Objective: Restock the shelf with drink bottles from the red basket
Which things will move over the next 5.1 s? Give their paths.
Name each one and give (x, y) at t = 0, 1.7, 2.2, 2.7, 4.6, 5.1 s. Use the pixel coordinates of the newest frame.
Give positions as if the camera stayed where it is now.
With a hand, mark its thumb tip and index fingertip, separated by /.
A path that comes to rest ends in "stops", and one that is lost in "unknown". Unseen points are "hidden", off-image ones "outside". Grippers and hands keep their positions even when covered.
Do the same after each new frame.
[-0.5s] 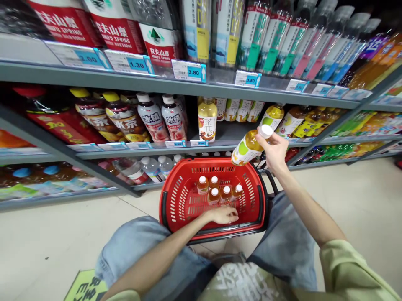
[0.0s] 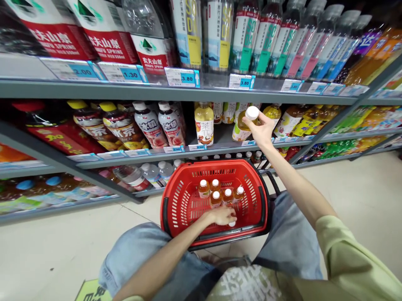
tea bottle with orange-fruit label: (231, 219) (231, 219) (231, 219) (231, 219) (234, 212) (227, 204)
left hand: (236, 220)/(235, 220) (232, 214)/(231, 212) (226, 210)/(226, 207) unknown
right hand: (243, 118)/(247, 111) (263, 134)/(277, 125) (258, 134)/(270, 128) (259, 135)/(270, 127) (244, 197)/(238, 188) (230, 217)/(220, 204)

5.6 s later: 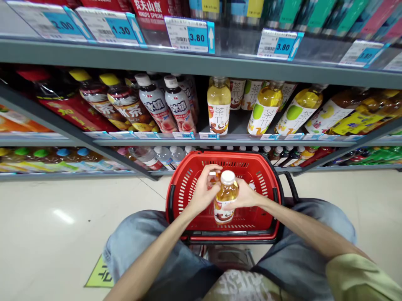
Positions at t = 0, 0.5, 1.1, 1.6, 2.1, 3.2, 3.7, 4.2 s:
tea bottle with orange-fruit label: (225, 197) (256, 167) (251, 169) (249, 171) (247, 169) (251, 158) (246, 134) (243, 112)
left hand: (222, 184)/(223, 173) (252, 199)/(250, 178) (250, 198)/(237, 178) (232, 191)/(235, 184) (241, 192)/(233, 176) (243, 208)/(236, 206) (245, 218)/(236, 214) (232, 217)/(237, 211)
right hand: (225, 209)/(221, 187) (261, 149)/(254, 153) (273, 142)/(256, 145) (271, 146)/(264, 147) (274, 141)/(263, 145) (253, 164)/(258, 153) (246, 142)/(254, 131) (241, 101)/(245, 93)

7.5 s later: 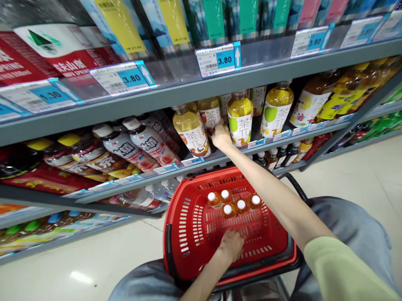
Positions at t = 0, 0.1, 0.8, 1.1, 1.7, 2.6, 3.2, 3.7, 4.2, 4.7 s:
tea bottle with orange-fruit label: (210, 115) (210, 115) (215, 130) stops
tea bottle with orange-fruit label: (254, 203) (254, 203) (254, 203) (254, 203) (255, 203) (259, 204) (265, 198) (267, 205) (281, 217) (281, 228)
left hand: (243, 251)/(244, 239) (243, 251)/(244, 238) (239, 243)/(238, 241) (231, 217)/(231, 211) (227, 212)/(232, 206) (235, 212)/(238, 199) (271, 235)/(256, 207) (278, 254)/(254, 216) (279, 287)/(290, 269) (260, 272)/(297, 280)
right hand: (213, 134)/(213, 119) (215, 133)/(217, 119) (266, 186)/(258, 186) (263, 194)/(256, 189) (257, 201)/(252, 197) (263, 203)/(258, 197) (264, 177)/(263, 167) (262, 177)/(263, 169) (270, 173)/(279, 173) (267, 181)/(279, 180)

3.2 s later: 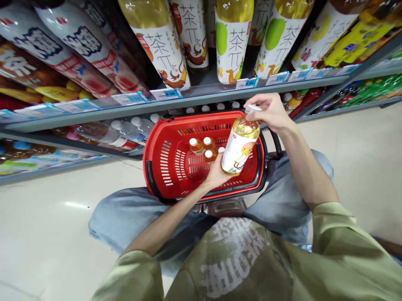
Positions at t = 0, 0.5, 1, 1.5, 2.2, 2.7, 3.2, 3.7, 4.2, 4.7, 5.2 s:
tea bottle with orange-fruit label: (241, 142) (241, 148) (251, 157) (249, 165) (228, 145) (229, 141) (226, 143) (222, 140) (209, 138) (183, 94) (146, 55)
left hand: (240, 172)/(231, 152) (242, 184)/(229, 159) (238, 199)/(249, 192) (226, 191)/(252, 197) (223, 171)/(207, 158) (212, 168)/(218, 165) (217, 166)/(209, 155) (221, 166)/(209, 146) (224, 187)/(228, 183) (225, 181)/(226, 180) (219, 181)/(225, 178)
right hand: (244, 118)/(246, 109) (242, 120)/(245, 112) (251, 119)/(260, 120) (246, 128)/(257, 128) unknown

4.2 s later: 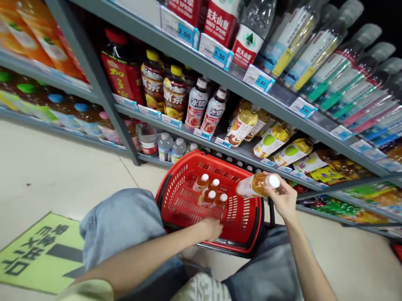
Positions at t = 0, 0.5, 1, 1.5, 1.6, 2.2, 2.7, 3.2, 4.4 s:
tea bottle with orange-fruit label: (256, 186) (266, 162) (264, 145) (256, 137) (256, 137) (255, 134) (255, 134) (257, 133) (258, 131)
left hand: (217, 237)/(222, 235) (221, 231)/(221, 231) (215, 228)/(220, 227) (215, 228)/(219, 226) (215, 228)/(219, 226) (212, 230)/(219, 225) (213, 229)/(218, 225) (214, 231)/(217, 223) (211, 229)/(210, 222)
right hand: (263, 186)/(266, 176) (274, 165)/(281, 155) (270, 150)/(281, 136) (264, 130)/(270, 123) (263, 128)/(270, 122) (266, 115)/(269, 121) (262, 117)/(269, 118) (244, 138)/(259, 132) (260, 162)/(272, 151)

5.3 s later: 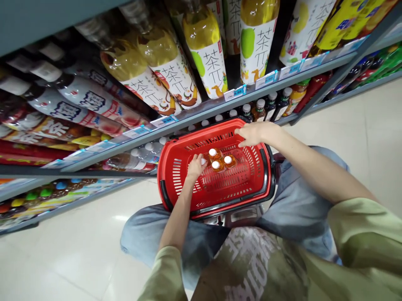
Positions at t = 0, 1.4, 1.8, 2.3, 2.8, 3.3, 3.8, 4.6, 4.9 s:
tea bottle with green-fruit label: (206, 52) (206, 52) (206, 52) (206, 52) (206, 52) (206, 52) (206, 52) (206, 52) (217, 59)
tea bottle with green-fruit label: (205, 163) (195, 180) (211, 177) (227, 153) (229, 150) (226, 157) (226, 158) (233, 157) (234, 163)
left hand: (206, 163)/(203, 157) (191, 188)/(188, 180) (194, 177)/(184, 151) (224, 192)/(231, 172) (229, 188)/(224, 162) (202, 182)/(229, 179) (203, 176)/(226, 188) (226, 100)/(228, 74) (226, 79)/(228, 24)
right hand: (240, 147)/(240, 136) (211, 202)/(184, 168) (209, 200)/(203, 169) (219, 141)/(214, 143) (229, 128)/(216, 138) (236, 117)/(224, 127) (232, 120)/(231, 125) (220, 159)/(226, 149) (218, 165)/(226, 155)

